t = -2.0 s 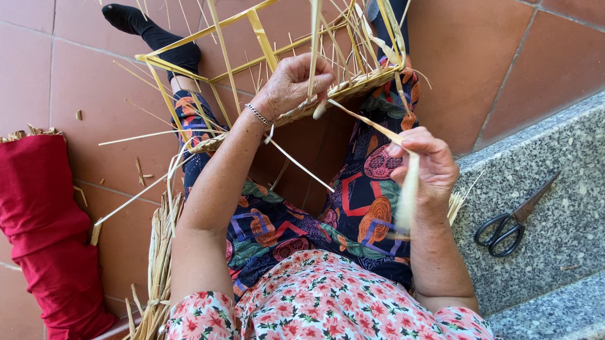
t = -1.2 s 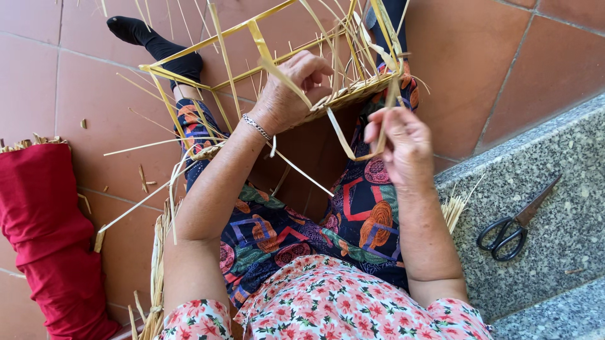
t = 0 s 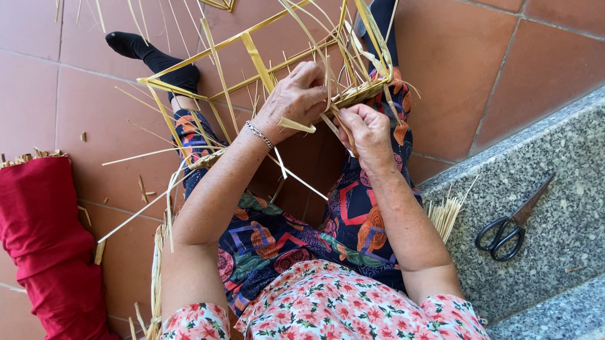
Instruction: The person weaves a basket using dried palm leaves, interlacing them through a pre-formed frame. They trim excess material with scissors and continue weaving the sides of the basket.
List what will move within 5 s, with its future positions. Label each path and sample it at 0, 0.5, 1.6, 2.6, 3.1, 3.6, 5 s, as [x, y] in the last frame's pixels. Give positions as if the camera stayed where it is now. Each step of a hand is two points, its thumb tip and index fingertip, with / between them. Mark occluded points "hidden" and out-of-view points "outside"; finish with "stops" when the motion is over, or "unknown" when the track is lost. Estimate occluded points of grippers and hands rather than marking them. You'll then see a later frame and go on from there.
dried palm leaf weaving strip: [342, 135] [333, 112] [338, 117] [364, 135] [382, 151] [330, 114] [337, 108]
left hand: [326, 107]/[326, 97] [324, 98]/[322, 88] [322, 101]/[323, 99] [322, 113]/[323, 100] [326, 106]/[319, 86] [310, 88]/[312, 83] [336, 101]/[339, 99]
right hand: [343, 110]/[339, 121] [330, 115]/[337, 113] [357, 130]/[360, 133] [370, 144]/[372, 137] [391, 143]/[383, 148] [340, 108]/[337, 119] [346, 115]/[354, 116]

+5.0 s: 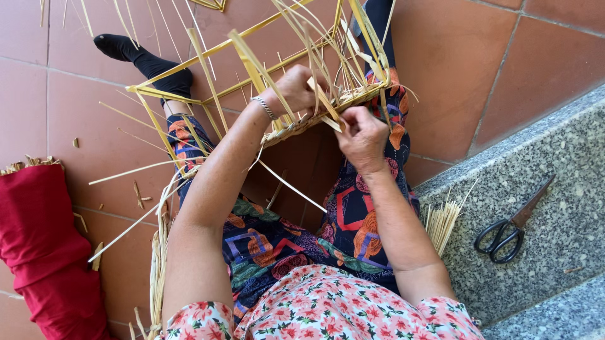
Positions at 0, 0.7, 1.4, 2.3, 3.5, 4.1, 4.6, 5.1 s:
dried palm leaf weaving strip: [328, 109] [357, 125] [365, 148] [340, 128] [329, 108] [325, 105] [375, 130] [349, 121]
left hand: [327, 101]/[329, 99] [330, 105]/[328, 101] [312, 88]/[325, 91] [311, 86]/[310, 73] [324, 102]/[319, 92] [332, 103]/[334, 98] [313, 105]/[326, 97] [322, 108]/[321, 100]
right hand: [337, 116]/[345, 117] [364, 142]/[366, 128] [371, 157]/[362, 151] [351, 124]/[346, 138] [325, 109]/[336, 109] [340, 116]/[343, 118] [411, 156]/[416, 140] [351, 123]/[359, 126]

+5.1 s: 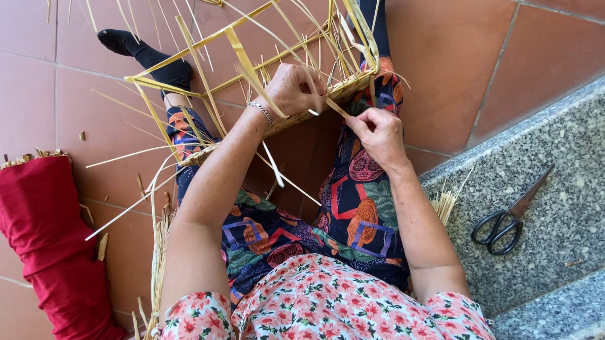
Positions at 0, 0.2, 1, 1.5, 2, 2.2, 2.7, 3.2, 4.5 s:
dried palm leaf weaving strip: [348, 117] [375, 131] [330, 114] [330, 106] [329, 109] [326, 110] [375, 109] [382, 117] [308, 58]
left hand: [321, 104]/[320, 96] [322, 101]/[321, 89] [318, 93]/[327, 76] [327, 83]/[326, 78] [338, 94]/[334, 86] [337, 95]/[338, 87] [329, 92]/[342, 92] [337, 81]/[338, 87] [300, 39]/[303, 26]
right hand: [351, 120]/[358, 123] [379, 131]/[374, 119] [328, 108]/[326, 121] [341, 101]/[349, 101] [340, 100]/[347, 101] [341, 102]/[349, 101] [406, 117]/[408, 121] [419, 131]/[422, 135] [339, 96]/[343, 100]

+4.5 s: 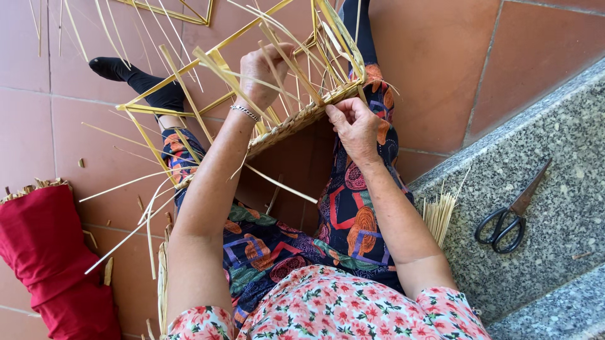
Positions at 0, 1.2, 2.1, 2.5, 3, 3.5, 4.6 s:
dried palm leaf weaving strip: [298, 74] [314, 86] [329, 99] [373, 127] [306, 66] [310, 74] [323, 90]
left hand: [289, 57]/[291, 45] [323, 95]/[320, 83] [326, 93]/[330, 88] [327, 98]/[328, 94] [326, 92]/[331, 86] [293, 54]/[271, 38] [331, 99]/[329, 88]
right hand: [330, 107]/[334, 111] [329, 108]/[338, 110] [347, 112]/[352, 116] [412, 145]/[414, 149] [347, 94]/[342, 88] [345, 109]/[349, 108] [341, 105]/[351, 110]

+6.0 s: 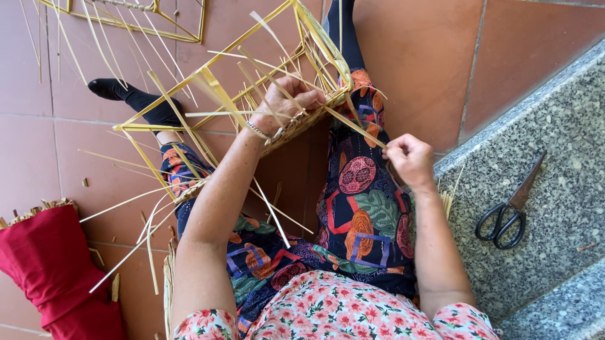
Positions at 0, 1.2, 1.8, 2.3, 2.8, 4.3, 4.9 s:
dried palm leaf weaving strip: [359, 129] [304, 83] [306, 93] [315, 93] [338, 110] [306, 88] [320, 95]
left hand: [318, 90]/[315, 95] [281, 80]/[293, 55] [314, 97]/[308, 87] [321, 94]/[314, 87] [312, 103]/[315, 94] [287, 65]/[295, 59] [323, 99]/[322, 92]
right hand: [391, 144]/[389, 147] [330, 109]/[339, 111] [325, 103]/[335, 109] [325, 104]/[331, 102] [361, 114]/[363, 115] [330, 104]/[340, 110] [329, 104]/[336, 104]

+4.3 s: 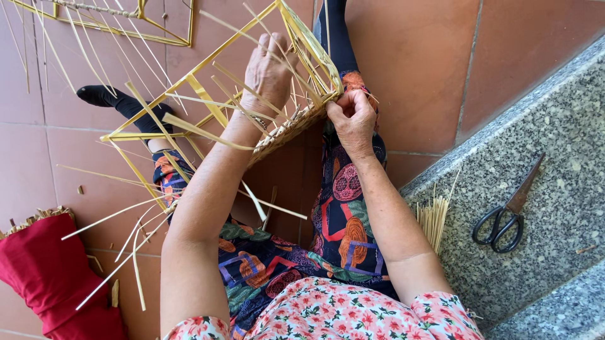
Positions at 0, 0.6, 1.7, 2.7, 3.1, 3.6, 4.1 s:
dried palm leaf weaving strip: [304, 83] [319, 91] [356, 94] [315, 79] [324, 91] [324, 93] [356, 104]
left hand: [285, 59]/[293, 53] [322, 95]/[321, 87] [316, 73]/[327, 77] [308, 71]/[310, 64] [326, 89]/[326, 86] [330, 92]/[328, 91] [326, 86]/[328, 84]
right hand: [329, 100]/[339, 107] [328, 101]/[335, 100] [377, 98]/[368, 97] [354, 90]/[355, 90] [333, 99]/[346, 102] [334, 101]/[340, 100] [379, 110]/[377, 110]

